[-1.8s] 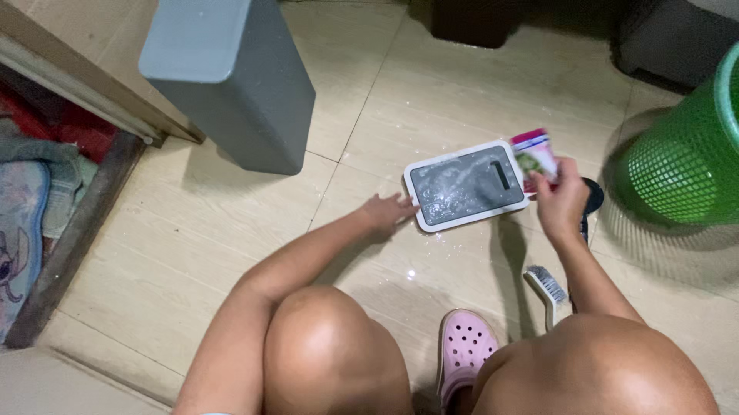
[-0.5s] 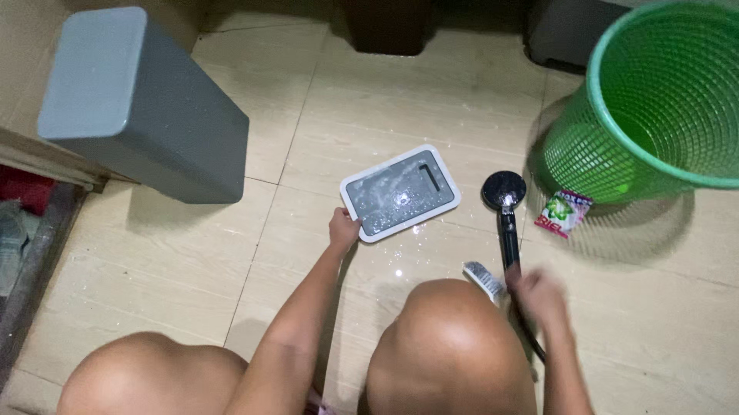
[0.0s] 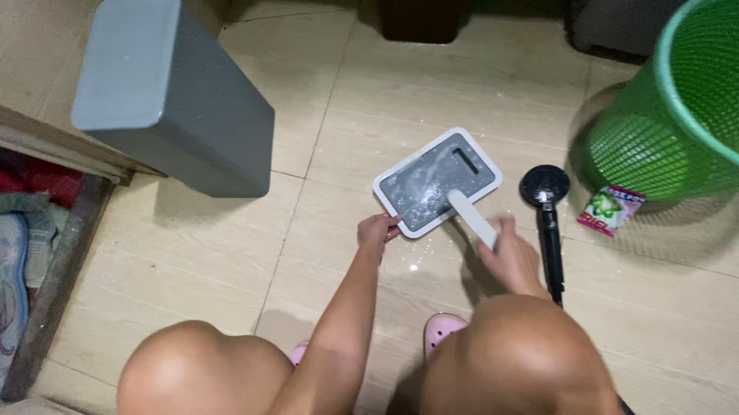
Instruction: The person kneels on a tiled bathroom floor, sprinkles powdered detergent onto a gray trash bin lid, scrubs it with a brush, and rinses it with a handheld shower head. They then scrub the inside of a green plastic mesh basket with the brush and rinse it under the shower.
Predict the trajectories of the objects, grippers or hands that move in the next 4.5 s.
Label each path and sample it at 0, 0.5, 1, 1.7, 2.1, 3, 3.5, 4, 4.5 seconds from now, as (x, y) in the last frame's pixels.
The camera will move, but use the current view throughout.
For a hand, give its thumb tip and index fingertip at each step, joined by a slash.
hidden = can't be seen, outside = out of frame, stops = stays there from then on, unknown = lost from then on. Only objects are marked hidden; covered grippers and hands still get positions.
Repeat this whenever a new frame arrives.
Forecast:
white scrub brush: (479, 225) (460, 168) (429, 157) (457, 137) (433, 151) (514, 176) (491, 162) (406, 168) (387, 195)
left hand: (399, 218)/(393, 216) (400, 221)/(396, 219) (400, 218)/(394, 217) (401, 217)/(396, 218) (399, 218)/(395, 217) (402, 219)/(374, 197) (399, 220)/(373, 187) (402, 216)/(379, 188) (401, 212)/(387, 193)
right hand: (482, 243)/(501, 222) (452, 186)/(451, 186) (431, 170)/(437, 174) (451, 142)/(465, 160) (435, 158)/(446, 171) (515, 195)/(515, 182) (496, 183)/(493, 168) (407, 181)/(421, 191) (397, 202)/(390, 192)

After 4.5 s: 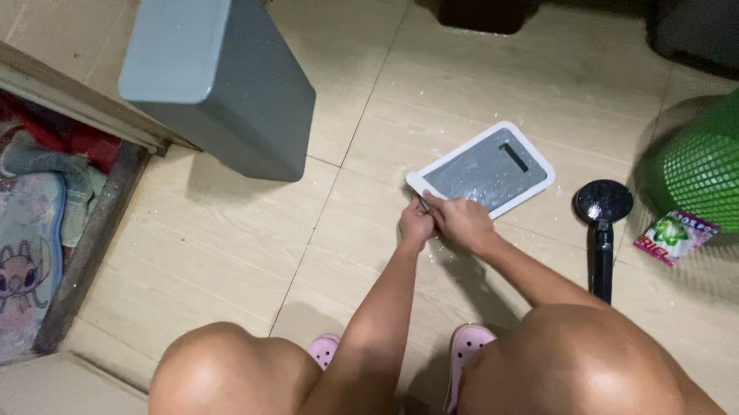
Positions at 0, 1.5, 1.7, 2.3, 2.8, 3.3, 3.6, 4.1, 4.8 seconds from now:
gray trash bin lid with white rim: (483, 176) (491, 180) (488, 186) (495, 185) (492, 186) stops
white scrub brush: (428, 195) (473, 248) (540, 227) (476, 242) (458, 245) (521, 231) (575, 210) (563, 189) (572, 209)
left hand: (436, 209)/(422, 188) (445, 212)/(434, 195) (445, 210)/(434, 192) (446, 212)/(436, 197) (434, 201)/(431, 196) (446, 212)/(436, 200) (445, 214)/(437, 202) (443, 212)/(433, 199) (443, 212)/(428, 189)
right hand: (436, 201)/(428, 189) (487, 265)/(478, 243) (522, 247)/(519, 230) (476, 259)/(483, 250) (458, 266)/(455, 244) (525, 247)/(521, 241) (570, 224)/(573, 209) (553, 206)/(553, 192) (566, 226)/(567, 209)

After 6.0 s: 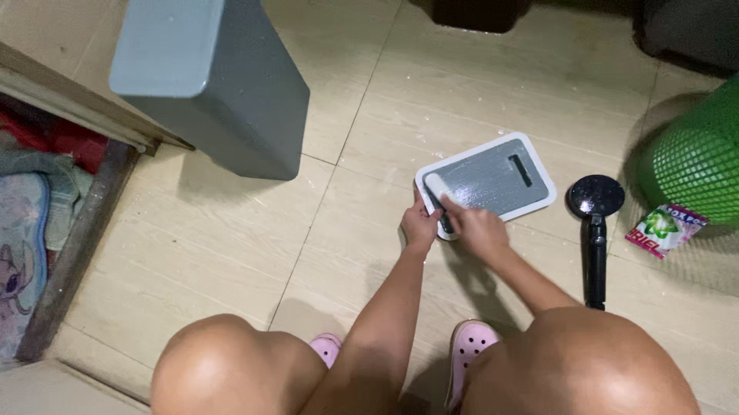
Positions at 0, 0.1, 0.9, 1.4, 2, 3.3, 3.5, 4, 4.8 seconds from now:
white scrub brush: (446, 198) (504, 171) (470, 227) (478, 214) (528, 147) (460, 227) (442, 194) (514, 201) (531, 168)
left hand: (441, 212)/(432, 198) (441, 212)/(432, 200) (433, 206)/(431, 200) (431, 206)/(428, 197) (432, 205)/(428, 196) (413, 195)/(427, 191) (413, 193)/(429, 200) (443, 208)/(429, 187) (447, 215)/(440, 205)
right hand: (461, 210)/(457, 198) (497, 181)/(500, 188) (478, 244)/(476, 239) (484, 239)/(479, 224) (529, 159)/(528, 144) (471, 244)/(458, 224) (448, 211)/(439, 193) (520, 223)/(515, 209) (529, 182)/(526, 176)

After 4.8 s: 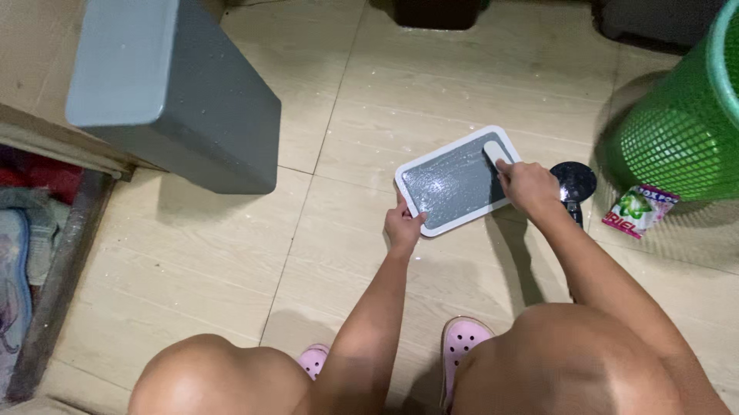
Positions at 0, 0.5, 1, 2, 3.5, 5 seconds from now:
gray trash bin lid with white rim: (461, 181) (463, 185) (457, 189) (459, 192) (487, 146) (446, 182)
white scrub brush: (501, 163) (508, 173) (506, 191) (514, 158) (600, 153) (454, 169)
left hand: (426, 217)/(418, 207) (423, 211)/(404, 187) (467, 237)/(476, 181) (465, 235)/(475, 188) (457, 173)/(467, 151) (420, 232)/(380, 182)
right hand: (500, 177)/(498, 170) (503, 180)/(508, 181) (510, 201)/(507, 198) (505, 169)/(508, 154) (595, 166)/(605, 143) (443, 187)/(441, 183)

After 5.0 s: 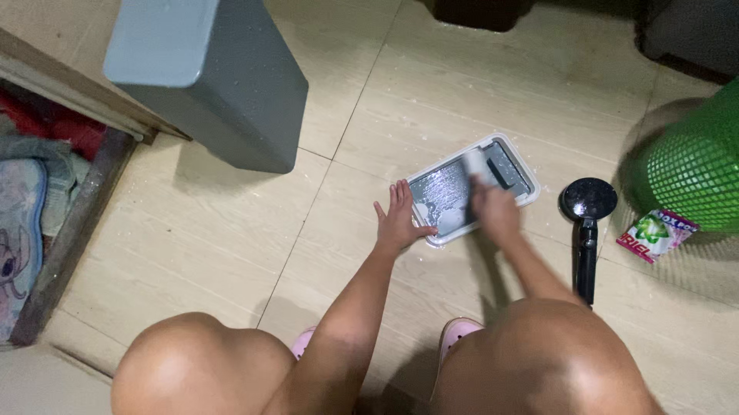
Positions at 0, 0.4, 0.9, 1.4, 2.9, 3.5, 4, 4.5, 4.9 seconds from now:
gray trash bin lid with white rim: (470, 190) (472, 197) (468, 213) (469, 207) (472, 203) (476, 201) (470, 199) (473, 196) (465, 202)
white scrub brush: (480, 178) (477, 186) (445, 207) (455, 195) (502, 216) (464, 226) (477, 163) (508, 165) (517, 188)
left hand: (437, 237)/(403, 183) (429, 236)/(404, 179) (417, 234)/(407, 178) (416, 235)/(415, 179) (424, 254)/(414, 194) (462, 257)/(446, 229) (484, 263)/(467, 218) (478, 255)/(465, 214) (430, 245)/(443, 200)
right hand: (467, 195)/(465, 190) (472, 200)/(469, 184) (452, 211)/(441, 199) (464, 215)/(453, 201) (494, 232)/(492, 217) (468, 236)/(461, 220) (479, 180)/(478, 165) (499, 175)/(502, 176) (516, 202)/(514, 192)

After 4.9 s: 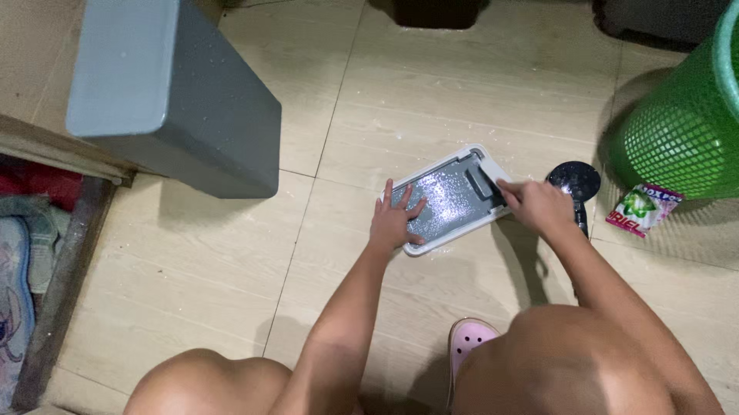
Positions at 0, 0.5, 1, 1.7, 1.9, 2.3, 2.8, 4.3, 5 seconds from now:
gray trash bin lid with white rim: (450, 201) (447, 205) (449, 202) (453, 202) (461, 201) (455, 209) (456, 216) (455, 194) (457, 190)
white scrub brush: (500, 181) (501, 195) (507, 198) (466, 169) (428, 191) (493, 158) (528, 216) (596, 248) (635, 295)
left hand: (421, 248)/(429, 201) (423, 248)/(429, 199) (431, 242)/(423, 194) (435, 242)/(386, 202) (436, 238)/(387, 202) (420, 254)/(411, 195) (399, 259)/(402, 209) (436, 237)/(427, 211) (420, 233)/(428, 225)
right hand: (501, 195)/(498, 185) (499, 202)/(502, 206) (501, 208)/(498, 197) (456, 188)/(451, 176) (426, 202)/(426, 202) (491, 172)/(488, 159) (530, 230)/(529, 215) (586, 263)/(618, 249) (556, 237)/(578, 231)

